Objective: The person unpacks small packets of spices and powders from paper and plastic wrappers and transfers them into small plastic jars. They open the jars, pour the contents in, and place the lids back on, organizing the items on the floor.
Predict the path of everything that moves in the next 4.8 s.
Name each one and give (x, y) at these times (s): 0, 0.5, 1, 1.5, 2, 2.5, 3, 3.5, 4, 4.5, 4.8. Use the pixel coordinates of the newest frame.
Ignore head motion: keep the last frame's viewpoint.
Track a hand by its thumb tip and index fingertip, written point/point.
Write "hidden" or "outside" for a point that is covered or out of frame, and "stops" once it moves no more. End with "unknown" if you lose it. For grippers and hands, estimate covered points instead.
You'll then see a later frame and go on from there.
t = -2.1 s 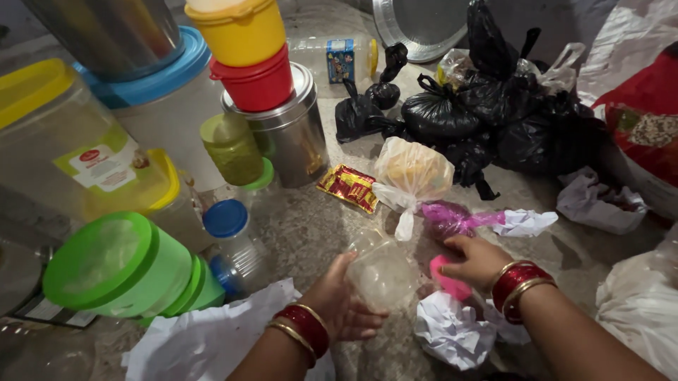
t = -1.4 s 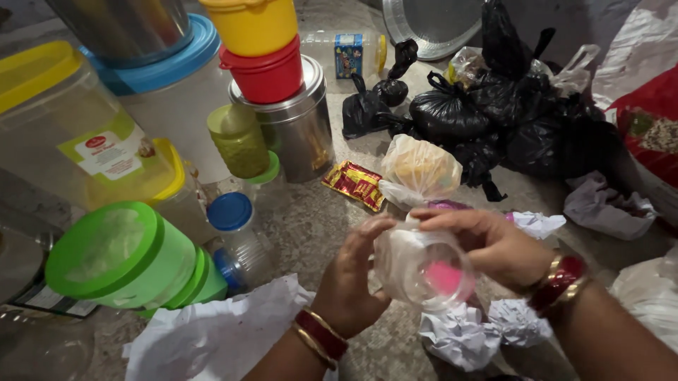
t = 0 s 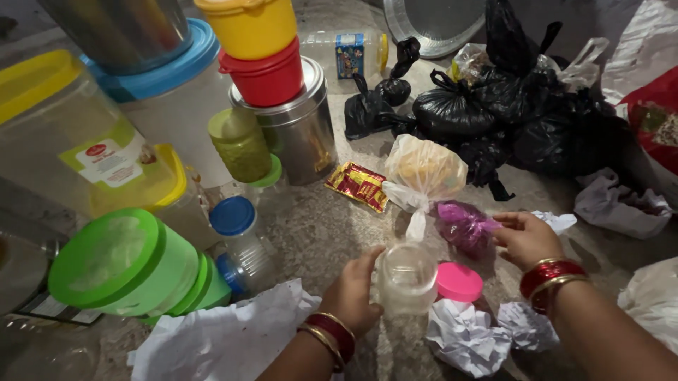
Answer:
small clear plastic jar: (407, 278) (406, 285) (406, 278) (395, 301) stops
pink plastic spice bag: (464, 228) (458, 226) (460, 228) (442, 279) (438, 303) (426, 249) (417, 281) (408, 259) (424, 281) (401, 249) (371, 252)
left hand: (378, 306)/(380, 246) (402, 316)/(395, 251) (416, 304)/(387, 238) (393, 275)/(404, 249) (416, 306)/(415, 277) (371, 233)/(373, 232) (375, 234)/(378, 234) (350, 229)/(353, 232) (391, 249)/(380, 229) (368, 254)/(373, 211) (347, 243)/(339, 230)
right hand: (493, 229)/(493, 218) (467, 247)/(475, 225) (483, 214)/(480, 221) (496, 218)/(483, 225) (449, 286)/(452, 229) (493, 226)/(489, 209) (436, 252)/(433, 257) (471, 224)/(472, 222) (439, 232)/(424, 231) (464, 210)/(458, 202) (426, 258)/(421, 254)

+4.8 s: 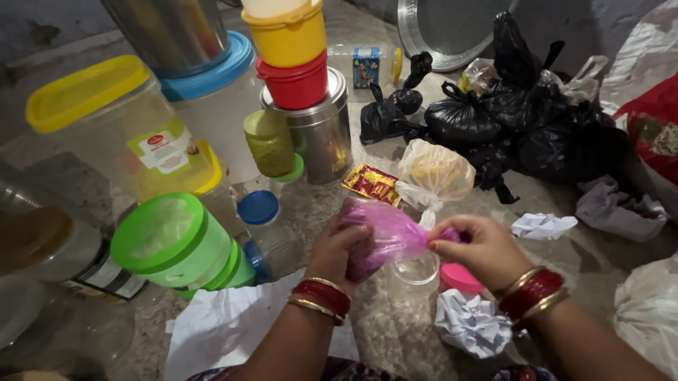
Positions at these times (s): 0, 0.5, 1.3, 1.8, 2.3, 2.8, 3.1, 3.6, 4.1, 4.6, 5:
small clear plastic jar: (413, 276) (413, 276) (413, 276) (413, 276) (413, 276) (413, 276) (413, 276) (413, 276) (417, 290) (414, 288) (421, 288)
pink plastic spice bag: (390, 236) (389, 248) (411, 258) (418, 251) (424, 256) (425, 260) (429, 257) (429, 259) (439, 286) (444, 294) (449, 296)
left hand: (366, 231)/(359, 219) (381, 243)/(378, 218) (396, 263)/(400, 234) (395, 243)/(389, 212) (401, 254)/(407, 239) (406, 238)/(411, 227) (413, 247)/(416, 233) (379, 211)/(382, 209) (418, 304)/(401, 274) (406, 282)/(399, 258) (420, 296)/(410, 265)
right hand: (437, 247)/(432, 244) (437, 267)/(411, 259) (433, 236)/(416, 225) (452, 230)/(447, 231) (452, 231)/(432, 206) (449, 242)/(435, 237) (452, 233)/(438, 230) (452, 233)/(439, 232) (445, 276)/(427, 271) (465, 298)/(467, 309) (475, 292)/(451, 289)

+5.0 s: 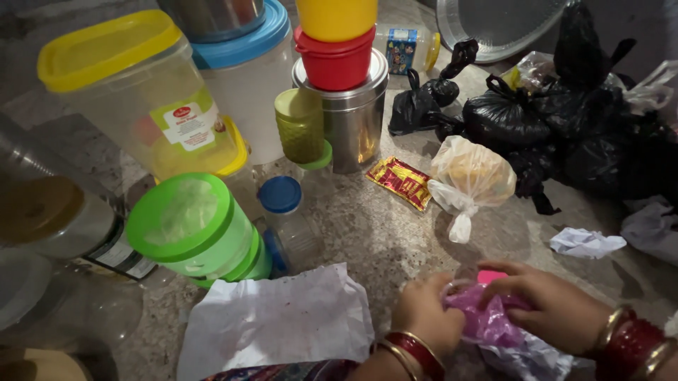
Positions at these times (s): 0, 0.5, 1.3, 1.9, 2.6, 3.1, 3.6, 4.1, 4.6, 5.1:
small clear plastic jar: (462, 307) (506, 323) (512, 256) (504, 266) (505, 271) (486, 275) (479, 269) (478, 272) (479, 275) (467, 290)
pink plastic spice bag: (484, 314) (535, 325) (530, 256) (514, 266) (508, 268) (489, 272) (484, 265) (485, 266) (485, 269) (476, 283)
left hand: (458, 314)/(447, 277) (418, 290)/(399, 268) (464, 278)/(435, 230) (427, 240)/(390, 209) (430, 296)/(429, 257) (411, 270)/(408, 260) (410, 261)/(411, 253) (425, 269)/(431, 255) (418, 267)/(422, 269) (435, 237)/(436, 231)
right hand: (515, 315)/(487, 307) (568, 308)/(554, 305) (549, 250)/(548, 247) (535, 258)/(528, 250) (521, 257)/(518, 251) (506, 263)/(502, 258) (498, 258)/(497, 251) (497, 259)/(498, 255) (495, 264)/(494, 261) (486, 276)/(484, 270)

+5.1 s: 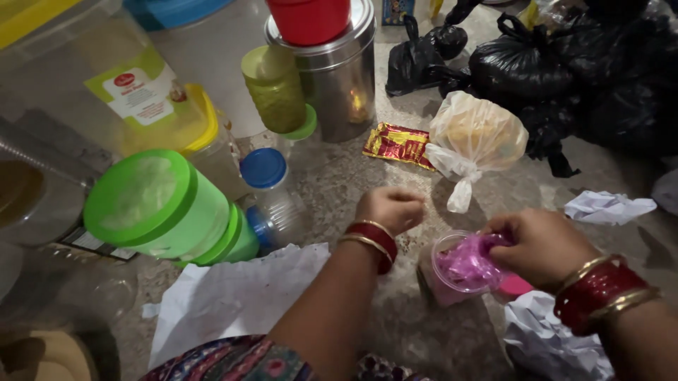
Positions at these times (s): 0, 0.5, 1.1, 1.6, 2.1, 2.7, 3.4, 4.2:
small clear plastic jar: (458, 269) (462, 284) (467, 269) stops
pink plastic spice bag: (471, 260) (488, 268) stops
left hand: (427, 209)/(429, 202) (457, 240)/(463, 236) (422, 250)/(415, 213) (402, 253)/(407, 252) (401, 241)/(405, 242) (470, 242)/(477, 239) (392, 240)/(396, 243) (402, 261)/(407, 263)
right hand: (483, 252)/(482, 245) (498, 254)/(492, 249) (505, 254)/(502, 251) (506, 252)/(504, 252) (505, 252)/(504, 254) (508, 252)/(506, 251) (508, 254)/(504, 249) (503, 252)/(503, 249)

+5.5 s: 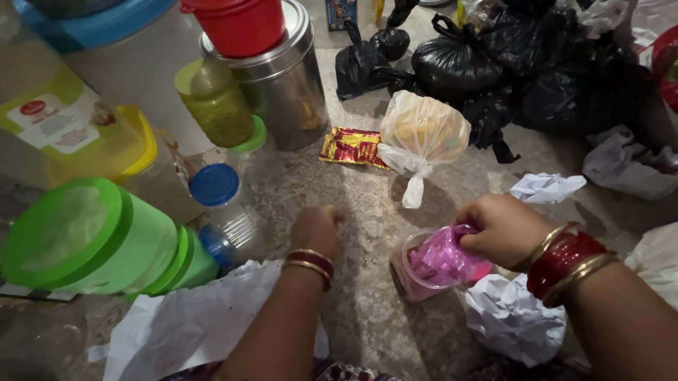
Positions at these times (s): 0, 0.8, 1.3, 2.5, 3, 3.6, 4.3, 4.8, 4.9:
small clear plastic jar: (425, 266) (427, 263) (437, 298) stops
pink plastic spice bag: (445, 256) (447, 253) (459, 250) (440, 259) (441, 245) (459, 253) (458, 264) (458, 245) (459, 247)
left hand: (332, 220)/(342, 215) (380, 243)/(379, 238) (429, 231)/(430, 237) (388, 225)/(383, 194) (394, 230)/(373, 192) (433, 248)/(413, 214) (417, 252)/(427, 252) (393, 228)/(393, 225) (398, 232)/(399, 229)
right hand: (456, 242)/(453, 238) (458, 243)/(457, 243) (463, 224)/(463, 217) (471, 228)/(480, 179) (485, 192)/(466, 209) (479, 210)/(476, 219) (458, 231)/(461, 219) (504, 201)/(506, 185) (498, 206)/(494, 190)

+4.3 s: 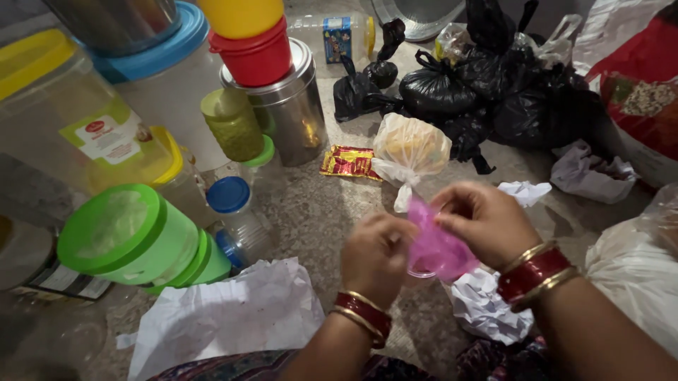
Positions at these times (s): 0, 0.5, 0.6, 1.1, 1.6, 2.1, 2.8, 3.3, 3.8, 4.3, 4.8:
small clear plastic jar: (420, 270) (420, 270) (420, 270) (420, 270) (420, 270) (420, 270) (412, 254) (409, 253) (387, 231) (386, 228) (396, 229)
pink plastic spice bag: (436, 246) (436, 230) (436, 231) (425, 223) (414, 216) (438, 223) (431, 253) (419, 254) (406, 222) (418, 225) (452, 204)
left hand: (404, 237)/(411, 237) (383, 217)/(383, 215) (387, 219)/(388, 217) (432, 259)/(410, 225) (405, 228)/(407, 228) (428, 261)/(427, 212) (428, 298)/(390, 214) (425, 288)/(395, 213) (404, 252)/(359, 197) (398, 253)/(360, 196) (410, 258)/(373, 196)
right hand: (436, 220)/(438, 210) (469, 193)/(471, 181) (465, 197)/(462, 185) (454, 217)/(452, 206) (438, 235)/(438, 195) (430, 255)/(436, 165) (446, 259)/(432, 244) (437, 262)/(431, 247) (423, 234)/(401, 215) (442, 236)/(412, 217) (465, 216)/(454, 195)

